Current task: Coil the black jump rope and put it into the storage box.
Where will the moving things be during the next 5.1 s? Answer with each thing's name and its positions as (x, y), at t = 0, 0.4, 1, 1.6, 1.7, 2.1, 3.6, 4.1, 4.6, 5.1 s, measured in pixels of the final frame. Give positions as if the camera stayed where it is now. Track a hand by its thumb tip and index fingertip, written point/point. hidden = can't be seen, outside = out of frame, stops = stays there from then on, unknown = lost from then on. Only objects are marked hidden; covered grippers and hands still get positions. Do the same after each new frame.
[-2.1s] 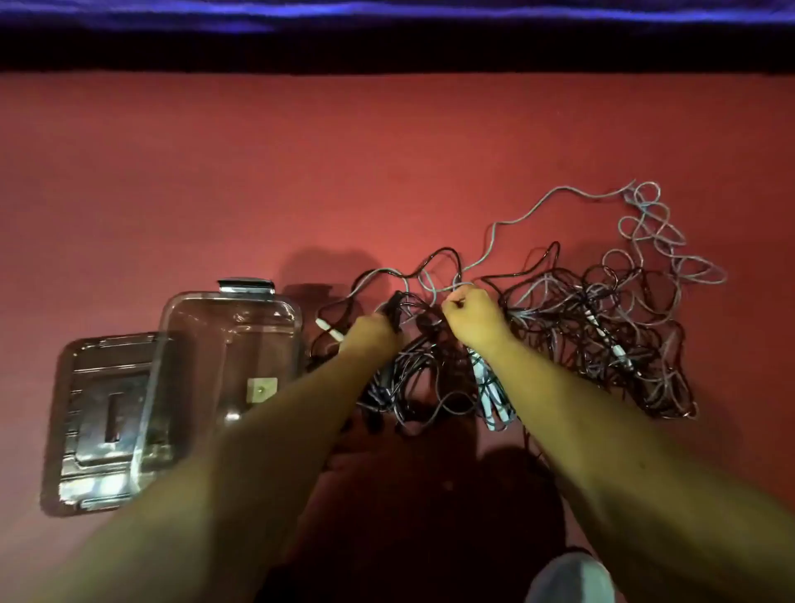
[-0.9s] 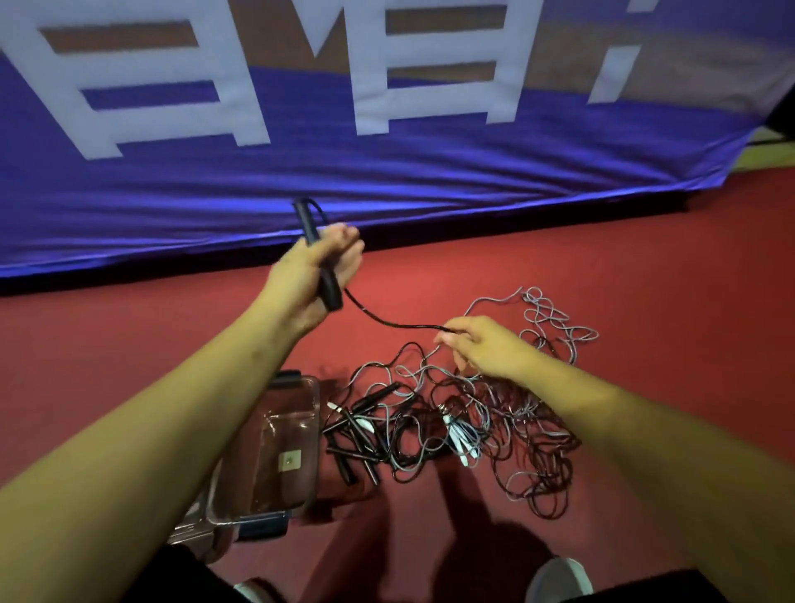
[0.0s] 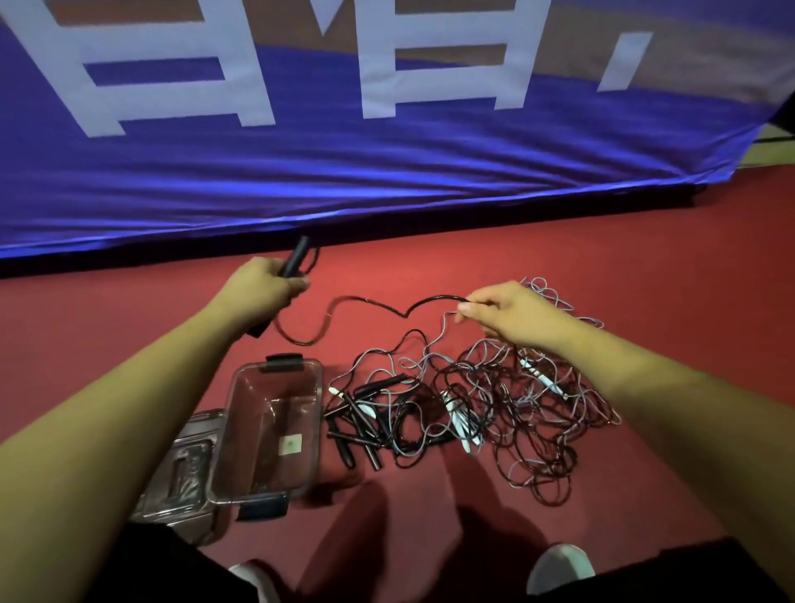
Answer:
black jump rope: (291, 271) (381, 294) (291, 252) (302, 249) (288, 258) (370, 279) (398, 290) (304, 265) (358, 256) (364, 257)
left hand: (308, 283)/(302, 288) (416, 294)/(407, 306) (313, 255)/(313, 262) (325, 230)/(312, 236) (311, 242)/(302, 249) (401, 284)/(407, 288) (427, 292)/(424, 302) (319, 267)/(315, 271) (385, 234)/(378, 242) (394, 254)/(402, 248)
right hand: (459, 306)/(459, 325) (413, 299)/(430, 320) (465, 295)/(465, 310) (455, 327)/(475, 343) (471, 339)/(488, 351) (415, 299)/(417, 317) (425, 302)/(429, 318) (475, 331)/(475, 349) (462, 305)/(480, 319) (435, 274)/(427, 290)

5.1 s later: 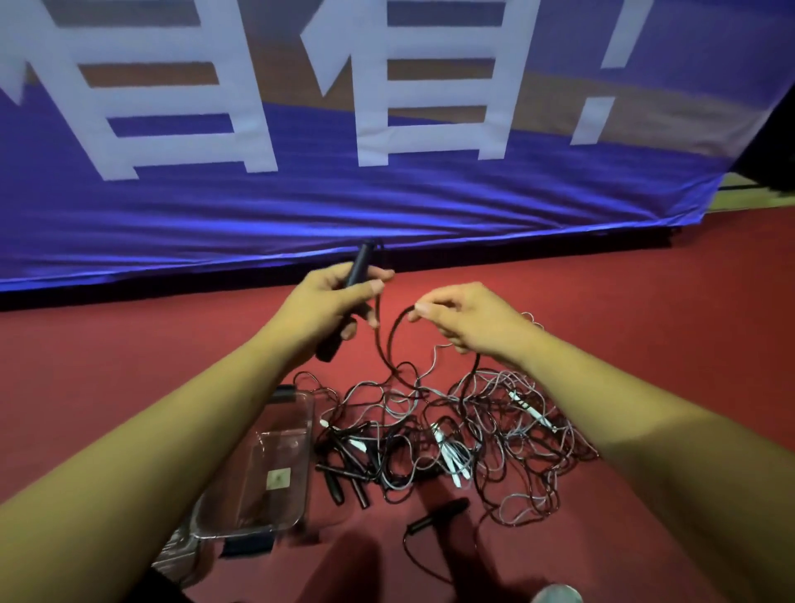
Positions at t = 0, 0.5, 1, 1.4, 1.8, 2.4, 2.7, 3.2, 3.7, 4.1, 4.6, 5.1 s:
black jump rope: (353, 288) (303, 280) (371, 310) (298, 291) (369, 317) (334, 309) (346, 311) (383, 380) (398, 410) (402, 393) (424, 367) (328, 289)
left hand: (380, 286)/(387, 281) (328, 261)/(326, 264) (401, 308)/(397, 315) (321, 284)/(323, 285) (400, 309)/(386, 324) (369, 292)/(367, 298) (373, 286)/(360, 294) (378, 328)/(388, 345) (436, 386)/(445, 397) (426, 393)/(449, 389) (438, 390)/(457, 402) (348, 287)/(356, 293)
right hand: (417, 304)/(409, 318) (447, 362)/(450, 378) (412, 309)/(426, 329) (469, 354)/(458, 363) (418, 327)/(419, 349) (415, 338)/(413, 359) (430, 363)/(439, 377) (442, 325)/(439, 334) (436, 317)/(440, 325) (424, 313)/(445, 344) (447, 293)/(472, 319) (416, 341)/(404, 355)

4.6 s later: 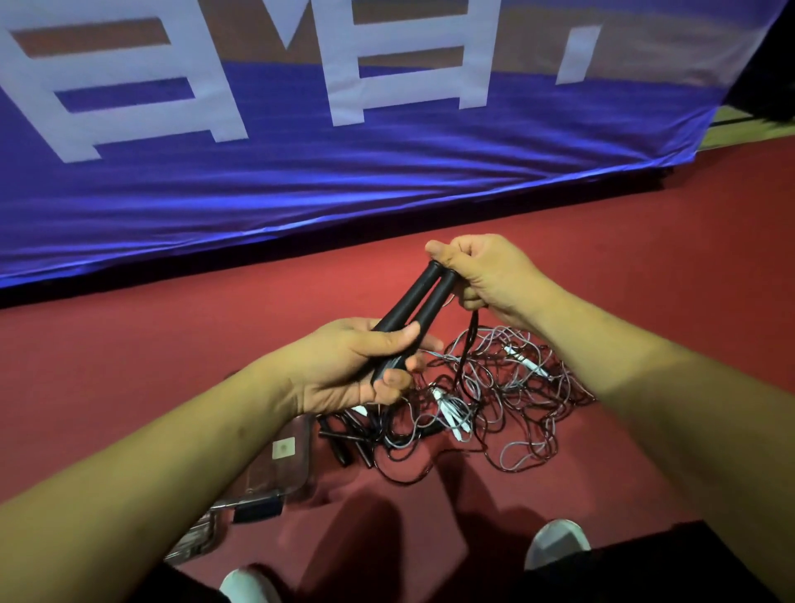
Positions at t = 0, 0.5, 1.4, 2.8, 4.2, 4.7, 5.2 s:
black jump rope: (407, 318) (301, 247) (309, 253) (397, 365) (384, 380) (392, 353) (373, 296)
left hand: (422, 338)/(443, 350) (323, 244)/(331, 249) (334, 244)/(332, 248) (372, 394)/(380, 380) (395, 403)/(365, 384) (398, 375)/(404, 357) (380, 304)/(371, 311)
right hand: (426, 240)/(454, 265) (400, 295)/(387, 310) (351, 335)/(367, 360) (433, 284)/(435, 287) (385, 306)/(397, 316) (397, 324)/(397, 329) (393, 332)/(387, 347)

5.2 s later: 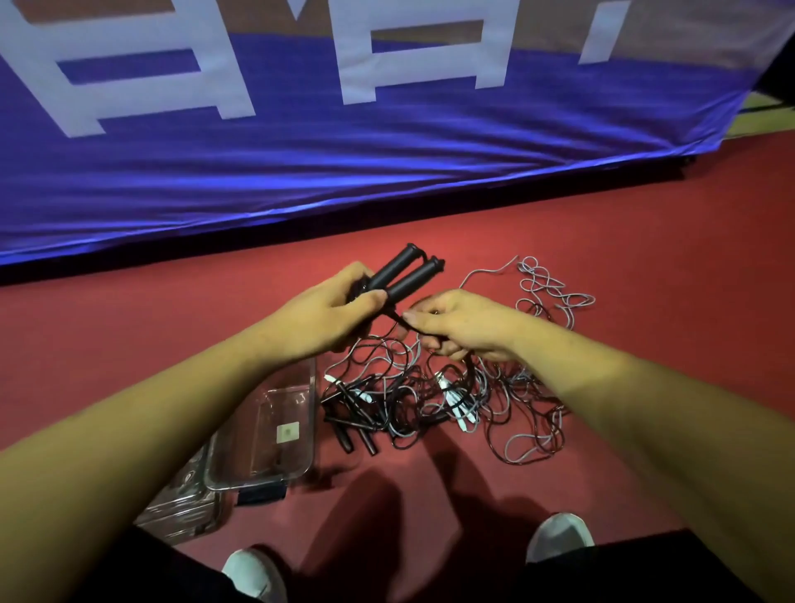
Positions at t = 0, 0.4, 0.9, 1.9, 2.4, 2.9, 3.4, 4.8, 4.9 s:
black jump rope: (383, 285) (347, 280) (384, 337) (352, 262) (366, 316) (400, 343) (384, 270) (398, 334) (398, 324)
left hand: (390, 293)/(381, 300) (348, 299)/(335, 276) (405, 368)/(379, 339) (365, 277)/(345, 264) (358, 333)/(355, 303) (410, 369)/(403, 348) (404, 293)/(388, 277) (416, 356)/(412, 323) (417, 339)/(431, 288)
right hand: (402, 322)/(396, 338) (401, 328)/(394, 332) (398, 295)/(401, 299) (390, 331)/(382, 336) (385, 302)/(386, 314) (408, 292)/(415, 291) (407, 310)/(401, 320) (413, 300)/(412, 306) (427, 311)/(416, 318)

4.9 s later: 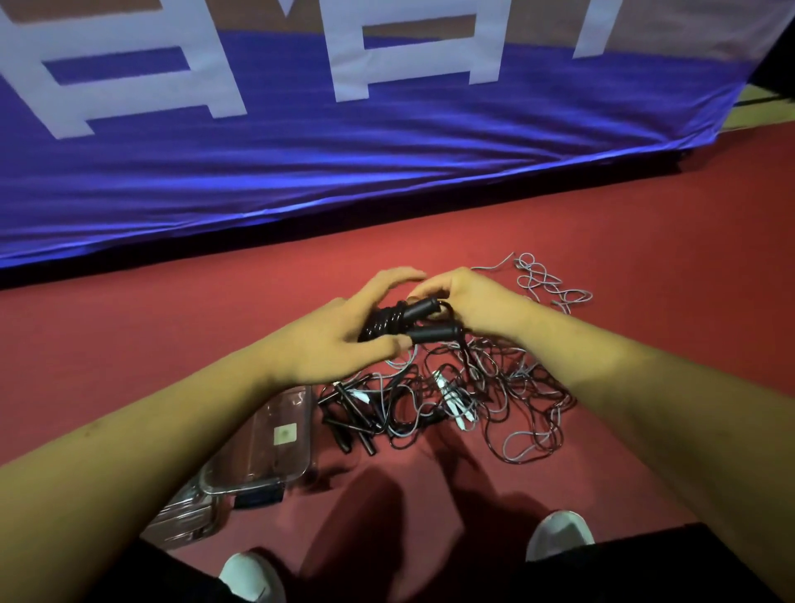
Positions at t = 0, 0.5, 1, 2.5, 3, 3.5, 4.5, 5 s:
black jump rope: (391, 324) (365, 296) (399, 354) (395, 346) (381, 288) (369, 295) (372, 283) (366, 308)
left hand: (411, 339)/(424, 287) (378, 317)/(364, 291) (421, 383)/(405, 357) (424, 371)/(382, 357) (411, 302)/(411, 253) (379, 311)/(369, 277) (401, 293)/(403, 275) (378, 326)/(369, 289)
right hand: (421, 311)/(410, 317) (388, 340)/(403, 354) (399, 326)/(413, 318) (397, 302)/(406, 307) (419, 304)/(412, 310) (389, 324)/(404, 329) (407, 305)/(402, 318) (390, 320)/(405, 330)

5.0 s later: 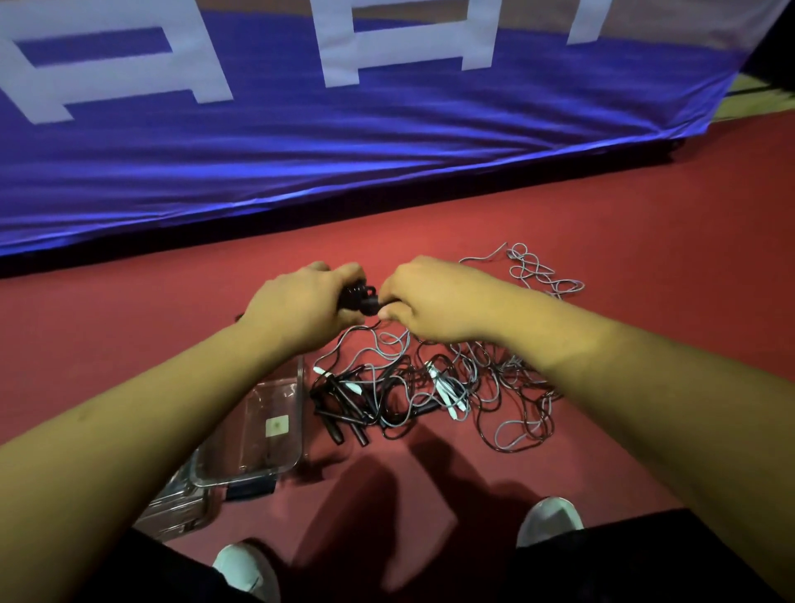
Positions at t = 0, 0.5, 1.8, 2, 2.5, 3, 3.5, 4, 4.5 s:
black jump rope: (355, 298) (385, 307) (346, 299) (351, 302) (355, 321) (354, 319) (337, 325) (282, 335) (249, 374)
left hand: (369, 316)/(359, 278) (423, 335)/(414, 321) (343, 224)/(389, 258) (354, 233)/(400, 260) (382, 247)/(406, 288) (384, 249)/(408, 289) (371, 270)/(383, 314) (302, 298)/(314, 328) (257, 373)/(262, 366)
right hand: (380, 310)/(396, 320) (388, 276)/(419, 276) (402, 211)/(387, 215) (398, 224)/(405, 212) (394, 265)/(397, 257) (391, 259)/(390, 246) (384, 259)/(382, 257) (372, 283)/(366, 281) (277, 345)/(282, 339)

